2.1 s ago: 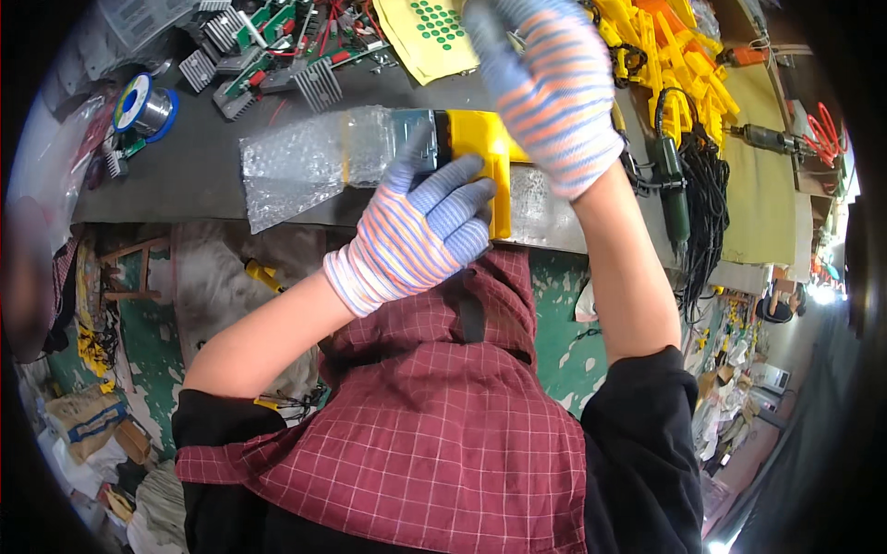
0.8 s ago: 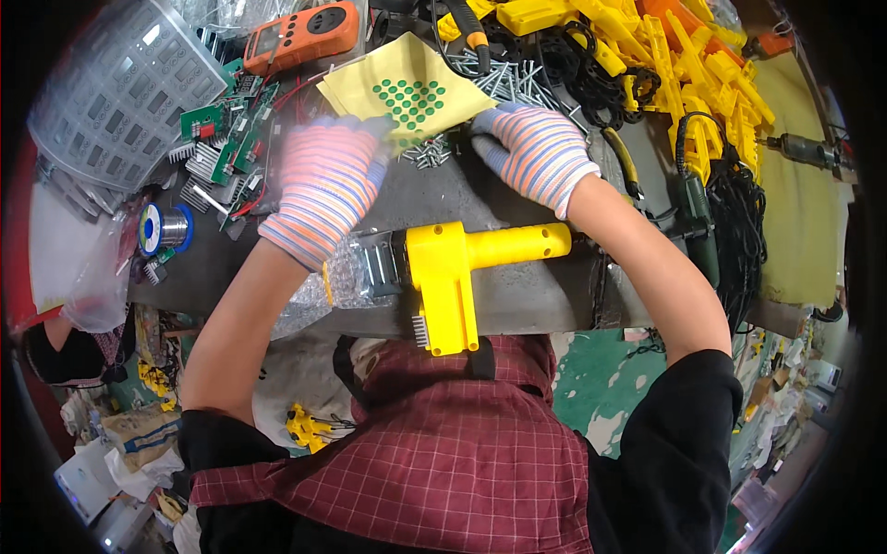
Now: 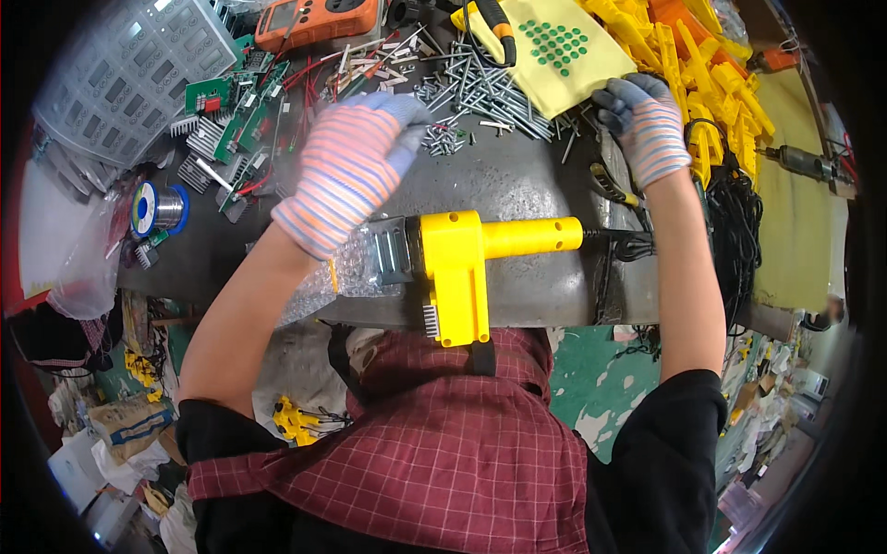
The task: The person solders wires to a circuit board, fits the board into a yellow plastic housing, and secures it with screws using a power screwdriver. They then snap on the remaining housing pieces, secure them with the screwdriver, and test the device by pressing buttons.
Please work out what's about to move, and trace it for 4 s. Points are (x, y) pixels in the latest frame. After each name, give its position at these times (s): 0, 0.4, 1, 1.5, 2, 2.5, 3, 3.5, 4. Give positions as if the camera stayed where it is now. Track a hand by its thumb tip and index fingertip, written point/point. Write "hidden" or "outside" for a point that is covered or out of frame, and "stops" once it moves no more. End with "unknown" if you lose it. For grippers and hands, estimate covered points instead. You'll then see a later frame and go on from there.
yellow sheet of green dot stickers: (554, 50) (555, 72) stops
left hand: (417, 133)/(424, 111) (412, 158)/(415, 136) (431, 149)/(435, 136) (358, 193)/(362, 177) (413, 287)/(409, 270) (444, 351)/(446, 342) (434, 355)/(449, 345) (407, 336)/(408, 325) (440, 219)/(445, 197)
right hand: (610, 76)/(619, 71) (474, 145)/(473, 130) (494, 139)/(498, 119) (464, 157)/(457, 142) (460, 154)/(444, 143) (517, 333)/(528, 314) (496, 350)/(502, 334) (475, 352)/(477, 337) (464, 351)/(445, 347)

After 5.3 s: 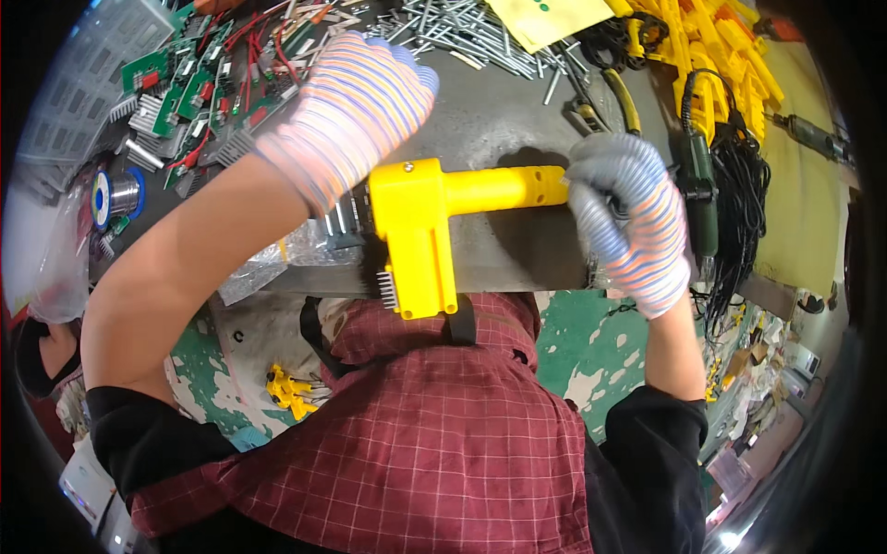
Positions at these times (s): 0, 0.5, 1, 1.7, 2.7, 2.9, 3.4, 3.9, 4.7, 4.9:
yellow heating tool with bubble-wrapped plate: (409, 198) (426, 221) (434, 219) (419, 193) (419, 193) (420, 202) (428, 214) (435, 214) (415, 200) (420, 197)
dark green electric screwdriver: (700, 197) (700, 197) (700, 197) (700, 197) (700, 197) (700, 197) (700, 197) (703, 185) (747, 257) (721, 189)
long silver screw: hidden hidden hidden hidden (497, 115) (480, 133) hidden hidden hidden hidden
left hand: (392, 93)/(396, 83) (538, 155)/(541, 146) (503, 198)/(527, 164) (454, 56)/(466, 38) (482, 136)/(513, 103) (463, 154)/(500, 123) (486, 198)/(493, 169) (487, 196)/(491, 169) (511, 225)/(518, 157) (519, 221)/(520, 156)
right hand: (574, 191)/(582, 176) (540, 217)/(549, 198) (549, 226)/(557, 205) (606, 72)/(603, 59) (498, 247)/(503, 224) (500, 240)/(508, 217) (501, 226)/(506, 215) (697, 205)/(715, 182) (764, 222)/(735, 176) (746, 217)/(696, 149)

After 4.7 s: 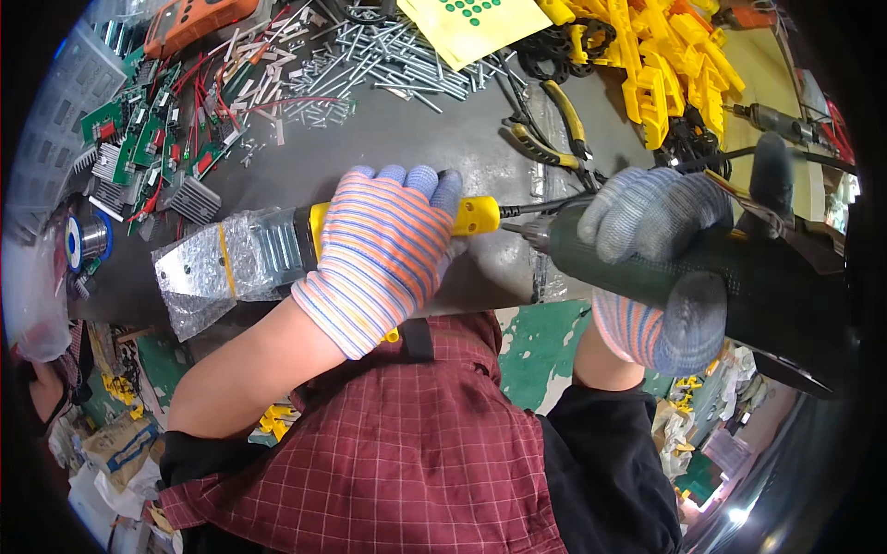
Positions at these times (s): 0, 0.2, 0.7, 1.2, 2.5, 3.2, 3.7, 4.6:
yellow heating tool with bubble-wrapped plate: (349, 235) (354, 232) (360, 233) (361, 233) (377, 236) (374, 231) (366, 228) (360, 184)
dark green electric screwdriver: (686, 277) (638, 206) (586, 176) (632, 261) (171, 246) (145, 224) (208, 241) (493, 441)
left hand: (447, 249)/(447, 180) (454, 244)/(450, 178) (454, 238)/(450, 179) (453, 241)/(450, 181) (384, 340)/(376, 308) (384, 332)/(386, 311) (381, 326)/(380, 306) (328, 228)/(322, 153)
right hand: (705, 239)/(672, 185) (674, 247)/(618, 167) (577, 258)/(633, 89) (635, 282)/(612, 226) (370, 422)/outside (256, 307)/(236, 90) (270, 265)/(283, 142) (436, 325)/(482, 223)

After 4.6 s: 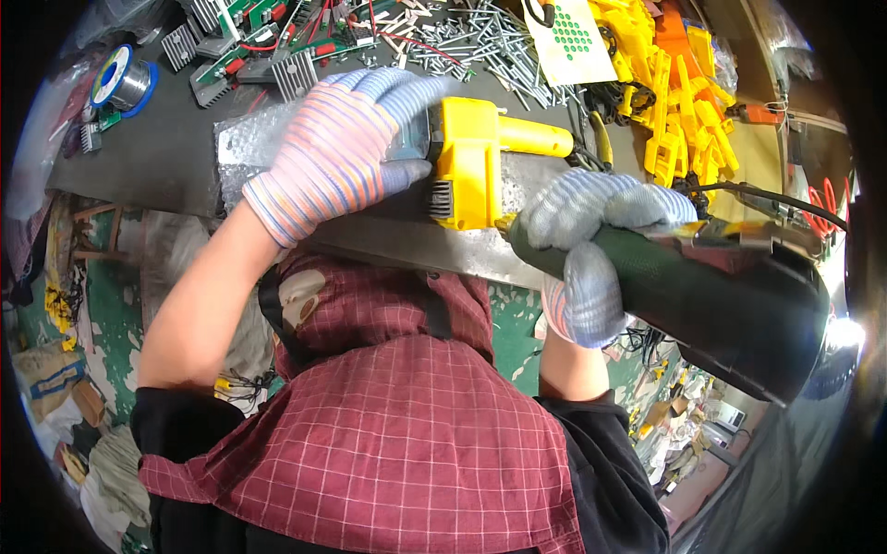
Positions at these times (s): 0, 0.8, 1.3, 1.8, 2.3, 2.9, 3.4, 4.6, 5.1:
yellow heating tool with bubble-wrapped plate: (468, 134) (465, 133) (466, 131) (471, 192) (478, 184) (474, 183) (469, 173) stops
dark green electric screwdriver: (658, 284) (630, 275) (642, 237) (656, 229) (631, 239) (603, 211) (609, 200) (600, 230) (610, 232)
left hand: (410, 166)/(443, 97) (432, 160)/(443, 88) (433, 154)/(434, 81) (421, 238)/(422, 146) (411, 237)/(422, 153) (412, 241)/(415, 157) (418, 236)/(418, 154) (406, 229)/(400, 151) (416, 229)/(405, 149)
right hand: (602, 214)/(628, 163) (527, 231)/(578, 179) (547, 189)/(581, 117) (734, 214)/(705, 155) (696, 236)/(678, 201) (665, 197)/(651, 177) (658, 184)/(653, 176) (656, 217)/(646, 195) (660, 220)/(650, 203)

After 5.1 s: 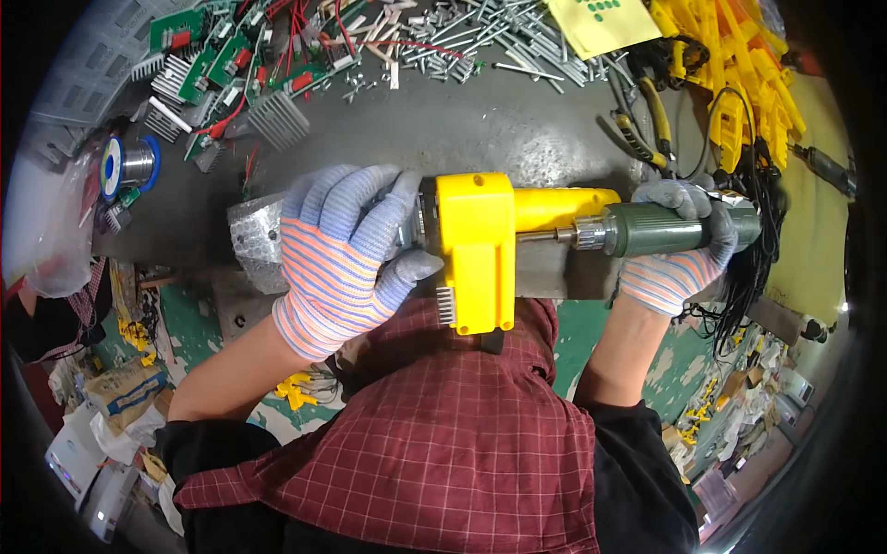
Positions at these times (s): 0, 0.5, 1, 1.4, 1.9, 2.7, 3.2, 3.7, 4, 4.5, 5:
yellow heating tool with bubble-wrapped plate: (474, 213) (476, 215) (477, 214) (473, 227) (428, 272) (488, 215) (473, 233) (459, 216) (456, 218) (434, 231) (458, 209)
dark green electric screwdriver: (668, 229) (734, 219) (743, 200) (735, 206) stops
pliers with yellow and black handles: (643, 130) (643, 130) (643, 130) (622, 95) (570, 136) (725, 399) (631, 278) (533, 88) (548, 98) stops
silver pneumatic screwdriver with orange hose: (827, 169) (827, 169) (827, 169) (827, 169) (827, 169) (827, 169) (827, 169) (827, 169) (836, 174) (831, 172) (720, 228)
left hand: (437, 264)/(408, 179) (406, 252)/(385, 182) (401, 249)/(382, 183) (409, 246)/(403, 187) (421, 82)/(492, 52) (418, 236)/(394, 154) (399, 249)/(377, 173) (412, 263)/(377, 187) (418, 271)/(376, 191) (408, 276)/(363, 202) (426, 252)/(403, 174)
right hand: (724, 214)/(712, 190) (741, 204)/(743, 187) (735, 185)/(751, 170) (624, 134)/(624, 94) (700, 276)/(712, 196) (652, 315)/(699, 288) (609, 268)/(619, 223) (547, 131)/(585, 53) (822, 166)/(835, 191) unknown

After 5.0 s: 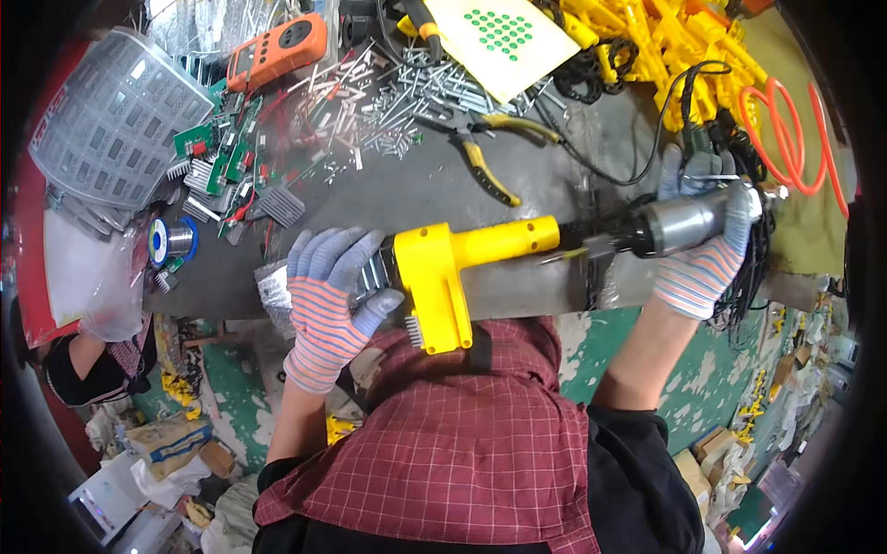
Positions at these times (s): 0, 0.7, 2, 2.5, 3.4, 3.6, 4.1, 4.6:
silver pneumatic screwdriver with orange hose: (679, 223) (587, 203) (584, 188) (621, 223) (600, 243) (601, 241) (591, 243) (601, 237)
right hand: (740, 187)/(727, 165) (637, 165)/(642, 152) (610, 145)/(613, 144) (661, 191)/(660, 172) (644, 215)/(644, 193) (646, 212)/(643, 192) (637, 214)/(636, 199) (641, 202)/(636, 174)

